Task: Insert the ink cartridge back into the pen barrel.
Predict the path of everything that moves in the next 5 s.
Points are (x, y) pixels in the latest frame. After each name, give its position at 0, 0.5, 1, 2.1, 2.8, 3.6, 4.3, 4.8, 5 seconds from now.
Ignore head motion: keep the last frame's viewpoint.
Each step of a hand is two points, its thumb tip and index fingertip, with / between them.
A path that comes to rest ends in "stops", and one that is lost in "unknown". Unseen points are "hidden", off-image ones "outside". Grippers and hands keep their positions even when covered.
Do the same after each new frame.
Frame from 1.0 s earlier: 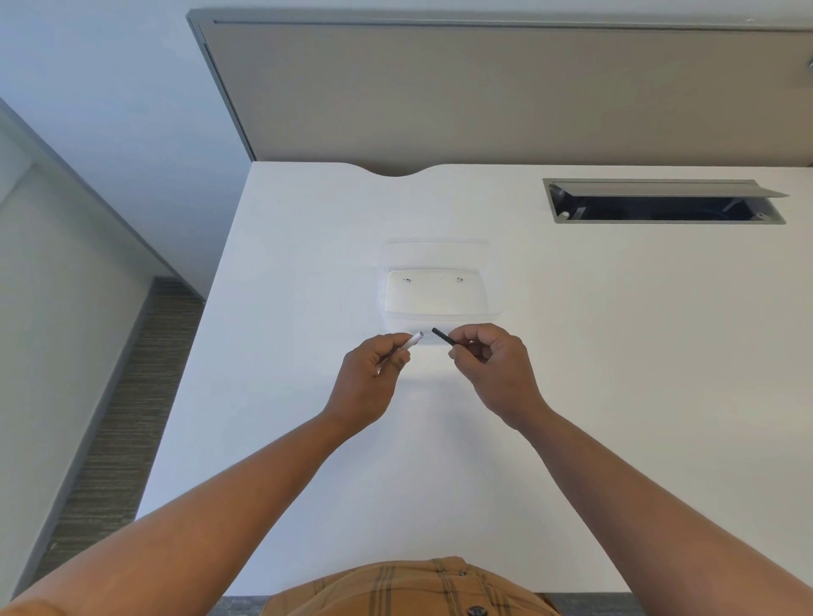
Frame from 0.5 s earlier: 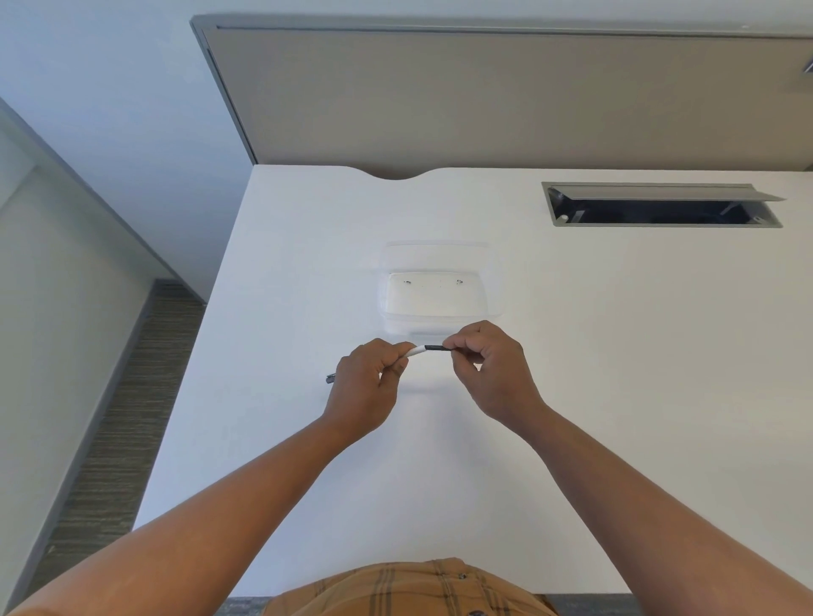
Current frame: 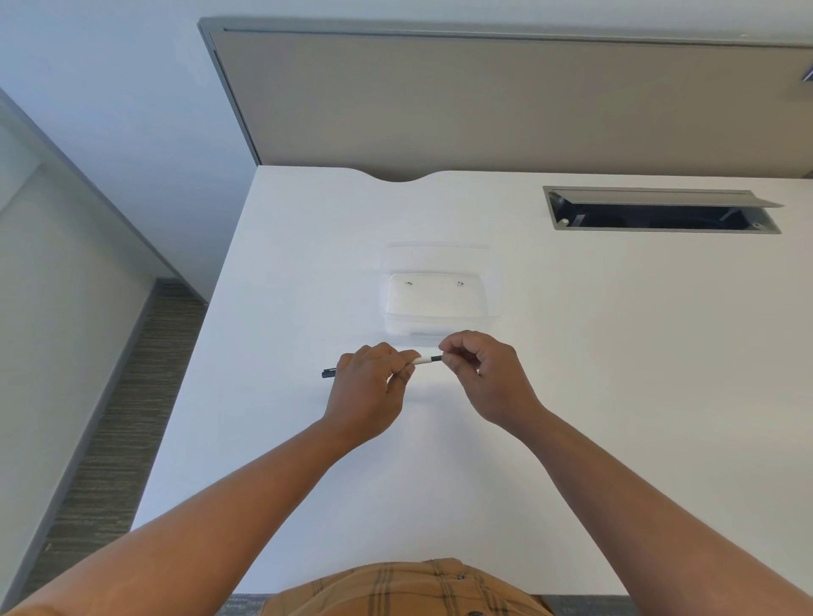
white pen barrel with black cap: (377, 366) (379, 368) (382, 368) (388, 370) (389, 369) (397, 368) (402, 368) (435, 367) (433, 369)
black ink cartridge: (441, 358) (444, 363) hidden (453, 371) hidden hidden hidden hidden (497, 367)
left hand: (406, 363)/(420, 354) (414, 362)/(421, 368) (417, 364)/(422, 374) (421, 368)/(426, 379) (422, 363)/(425, 378) (431, 365)/(419, 386) (434, 365)/(429, 382) (401, 364)/(407, 383) (393, 369)/(402, 361)
right hand: (451, 357)/(442, 352) (445, 369)/(438, 366) (446, 363)/(443, 381) (448, 376)/(447, 383) (450, 368)/(447, 380) (453, 363)/(463, 385) (457, 354)/(462, 388) (485, 364)/(482, 374) (486, 369)/(480, 374)

